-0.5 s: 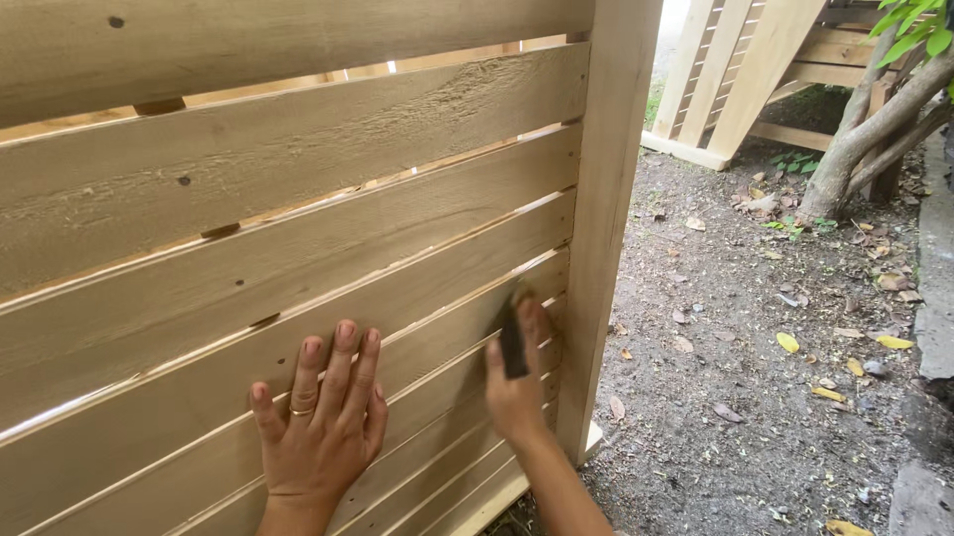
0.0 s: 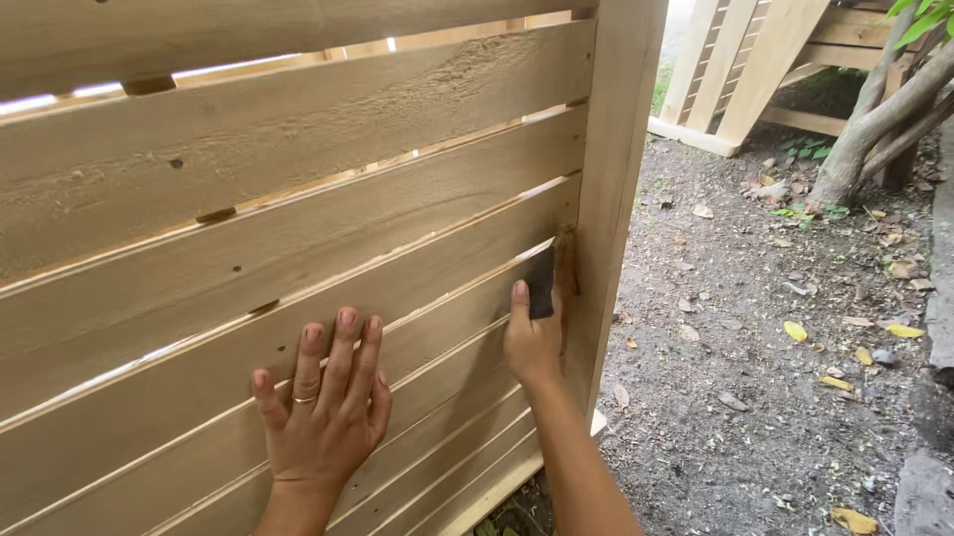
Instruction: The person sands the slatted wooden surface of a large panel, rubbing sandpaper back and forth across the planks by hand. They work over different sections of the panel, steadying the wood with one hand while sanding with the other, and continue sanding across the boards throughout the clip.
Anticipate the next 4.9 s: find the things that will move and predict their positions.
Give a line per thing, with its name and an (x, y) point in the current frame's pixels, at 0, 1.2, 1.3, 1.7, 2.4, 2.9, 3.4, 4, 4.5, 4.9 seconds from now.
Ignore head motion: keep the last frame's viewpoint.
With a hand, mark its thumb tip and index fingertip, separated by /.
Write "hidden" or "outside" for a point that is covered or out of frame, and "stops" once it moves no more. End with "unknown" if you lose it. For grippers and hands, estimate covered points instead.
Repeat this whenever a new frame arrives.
folded brown and black sandpaper: (547, 275) (488, 323) (497, 308) (497, 306) (484, 327) (495, 315) (545, 283) (473, 339) (495, 310) (504, 305)
right hand: (510, 307)/(528, 293) (467, 328)/(517, 280) (469, 325)/(519, 278) (474, 326)/(524, 286) (458, 339)/(516, 291) (460, 340)/(515, 293) (483, 309)/(528, 275) (446, 347)/(506, 298) (453, 339)/(511, 288) (468, 339)/(519, 286)

